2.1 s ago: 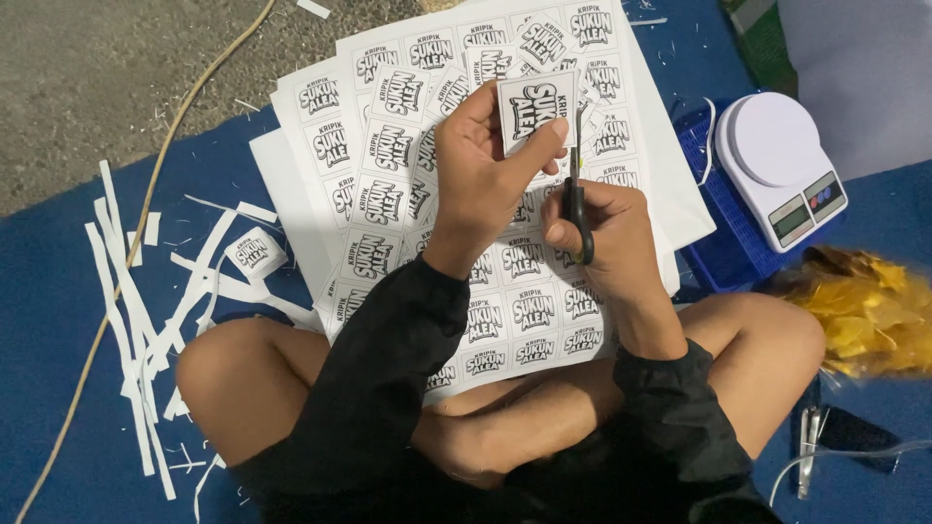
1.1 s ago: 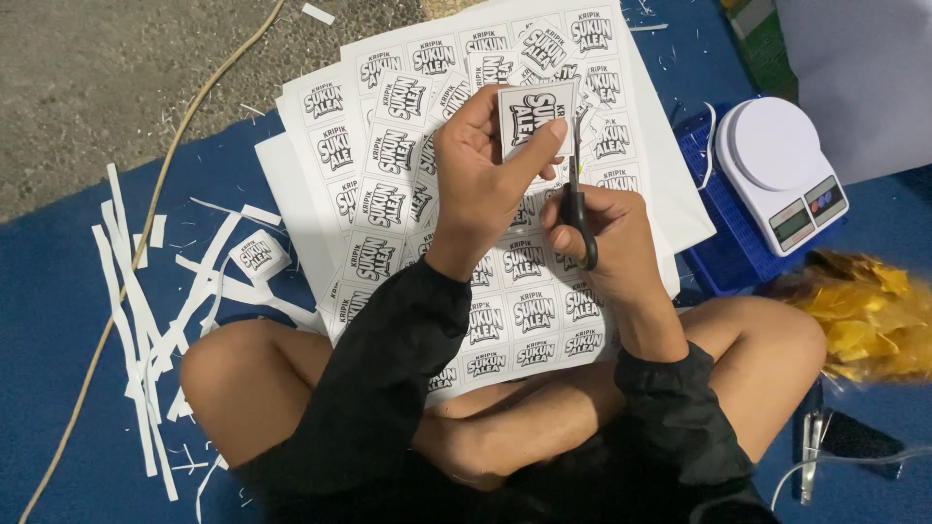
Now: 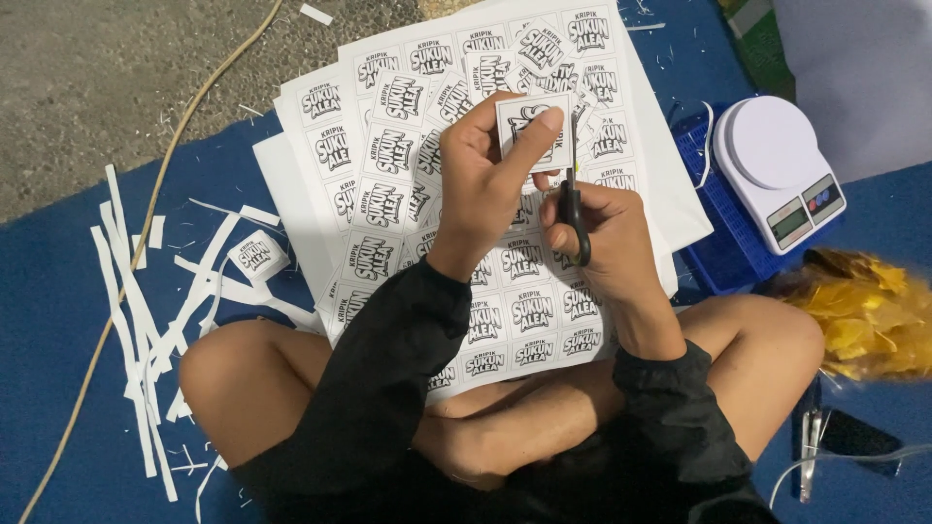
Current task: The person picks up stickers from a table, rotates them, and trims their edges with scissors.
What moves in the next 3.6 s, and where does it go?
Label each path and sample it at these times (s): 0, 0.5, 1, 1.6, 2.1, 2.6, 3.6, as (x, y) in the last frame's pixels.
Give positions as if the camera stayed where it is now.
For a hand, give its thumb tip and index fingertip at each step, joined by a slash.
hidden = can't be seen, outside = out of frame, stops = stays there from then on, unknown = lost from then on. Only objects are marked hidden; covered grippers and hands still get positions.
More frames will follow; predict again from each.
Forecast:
square logo sticker: (533, 132) (543, 140) (548, 149) (548, 151) (516, 126) (505, 115) (497, 115)
left hand: (556, 116)/(549, 134) (567, 124)/(553, 150) (573, 139)/(573, 149) (573, 141)/(570, 150) (531, 113)/(521, 131) (521, 126)/(515, 107) (510, 120)/(506, 127)
right hand: (550, 237)/(548, 228) (564, 236)/(546, 222) (555, 219)/(545, 214) (542, 218)/(546, 218) (534, 215)/(534, 190) (528, 218)/(531, 185) (515, 225)/(542, 237)

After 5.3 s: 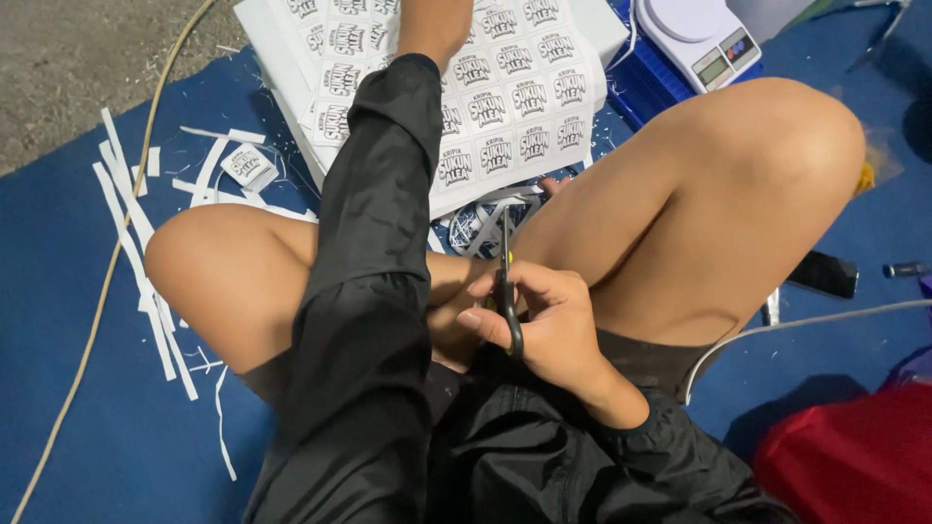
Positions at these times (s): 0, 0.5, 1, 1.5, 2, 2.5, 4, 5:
black-handled scissors: (505, 288) (515, 78) outside outside outside outside outside outside
right hand: (458, 319)/(476, 296) (469, 100)/(481, 71) outside outside outside outside outside/(484, 4) outside

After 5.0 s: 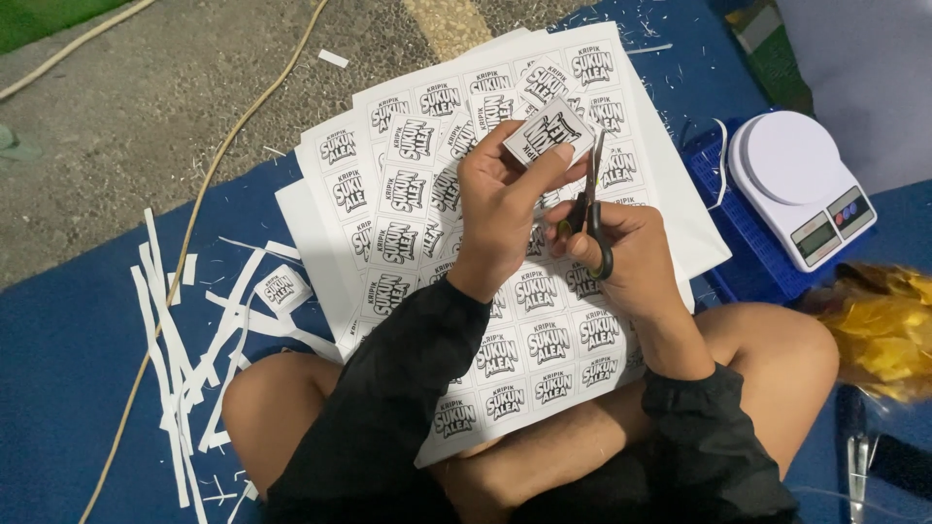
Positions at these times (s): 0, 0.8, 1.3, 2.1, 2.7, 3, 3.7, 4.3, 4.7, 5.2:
square logo sticker: (549, 138) (541, 135) (532, 130) (551, 141) (552, 141) (552, 141) (538, 140) (522, 137) (542, 140) (547, 141)
left hand: (569, 149)/(564, 129) (557, 144)/(551, 131) (551, 132)/(534, 125) (576, 151)/(564, 140) (578, 158)/(563, 146) (578, 158)/(563, 146) (563, 150)/(553, 142) (550, 129)/(541, 124) (570, 149)/(561, 164) (577, 152)/(567, 167)
right hand: (561, 239)/(550, 216) (559, 228)/(565, 229) (559, 239)/(555, 215) (556, 244)/(550, 224) (558, 245)/(552, 227) (557, 247)/(552, 228) (552, 234)/(561, 228) (539, 239)/(546, 208) (539, 243)/(546, 215) (542, 243)/(547, 221)

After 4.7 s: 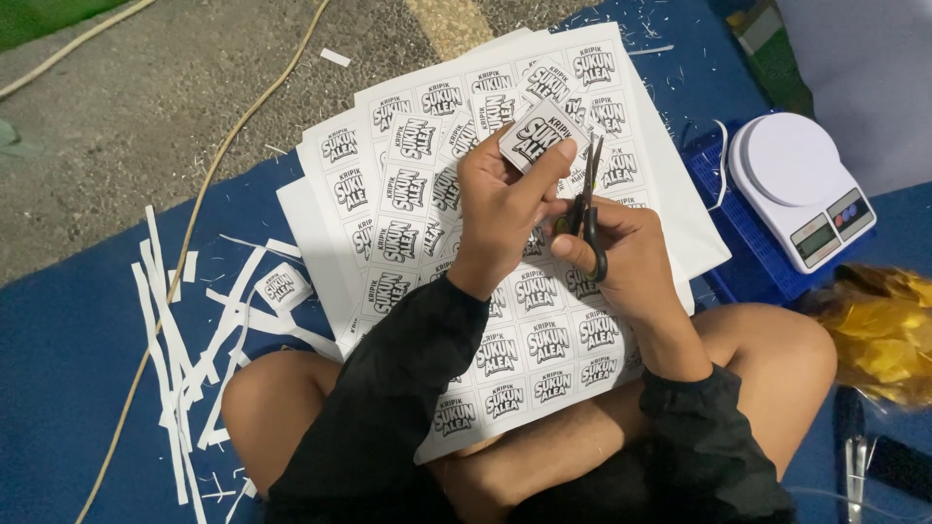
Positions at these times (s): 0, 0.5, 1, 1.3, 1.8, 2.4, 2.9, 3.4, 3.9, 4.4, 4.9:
black-handled scissors: (585, 208) (585, 207) (592, 204) (585, 206) (584, 210) (584, 210) (585, 209) (589, 209) (634, 188) (629, 216) (618, 217)
square logo sticker: (543, 140) (549, 141) (535, 133) (544, 130) (553, 135) (555, 141) (550, 142) (556, 145) (546, 172) stops
left hand: (571, 149)/(563, 163) (578, 151)/(569, 167) (555, 134)/(555, 153) (573, 146)/(563, 147) (580, 150)/(570, 134) (578, 154)/(567, 140) (578, 157)/(567, 144) (580, 161)/(569, 153) (542, 126)/(510, 74) (348, 272)/(289, 162) outside
right hand: (540, 242)/(547, 215) (542, 242)/(548, 220) (559, 241)/(559, 220) (550, 242)/(549, 215) (541, 248)/(544, 221) (539, 250)/(547, 231) (544, 254)/(553, 237) (546, 242)/(559, 237) (613, 193)/(581, 199) (586, 221)/(586, 216) (576, 217)/(601, 220)

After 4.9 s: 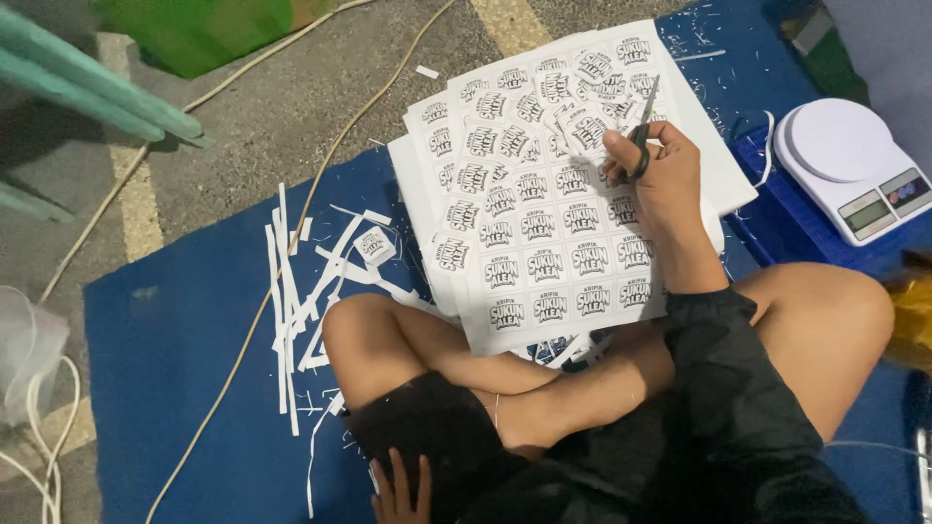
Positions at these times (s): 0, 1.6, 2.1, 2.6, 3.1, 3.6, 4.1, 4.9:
right hand: (606, 134)/(628, 142) (606, 143)/(623, 145) (602, 148)/(616, 152) stops

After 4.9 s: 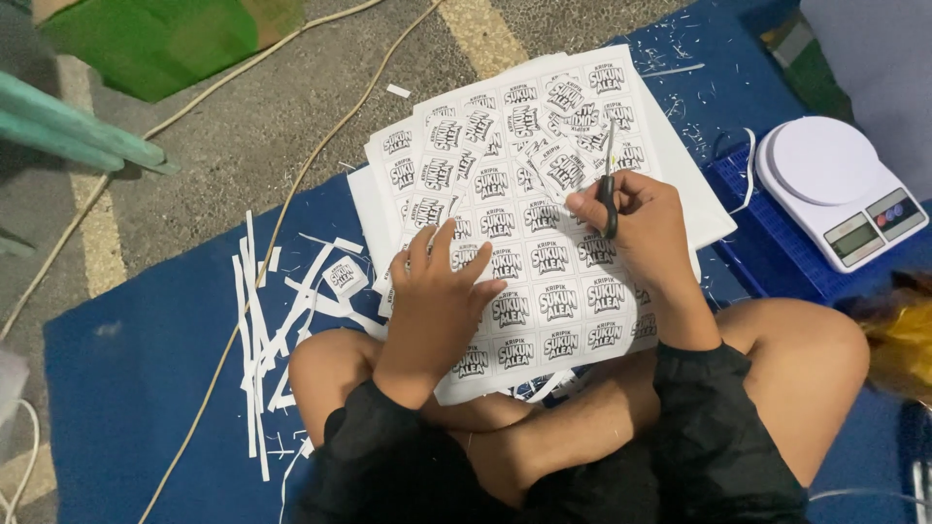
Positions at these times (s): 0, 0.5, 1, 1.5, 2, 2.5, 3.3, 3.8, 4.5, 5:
black-handled scissors: (607, 186) (609, 186) (604, 190) (589, 192) (585, 194) (589, 197) (590, 198) (592, 195) stops
square logo sticker: hidden hidden (541, 129) (530, 126) (528, 125) (537, 133) (538, 134) (547, 140) (551, 146) (557, 147)
left hand: (505, 279)/(488, 252) (496, 288)/(490, 270) (564, 143)/(508, 110) (544, 125)/(527, 108) (551, 131)/(538, 101) (563, 141)/(553, 109) (557, 142)/(554, 114) (566, 145)/(565, 118) (577, 151)/(574, 123) (582, 154)/(579, 124)
right hand: (561, 201)/(579, 201) (561, 202)/(580, 200) (561, 216)/(576, 196) (554, 226)/(565, 204) (556, 232)/(564, 212) (563, 234)/(569, 216) (557, 237)/(570, 225) (565, 236)/(575, 222) (567, 231)/(577, 222) (572, 227)/(581, 221)

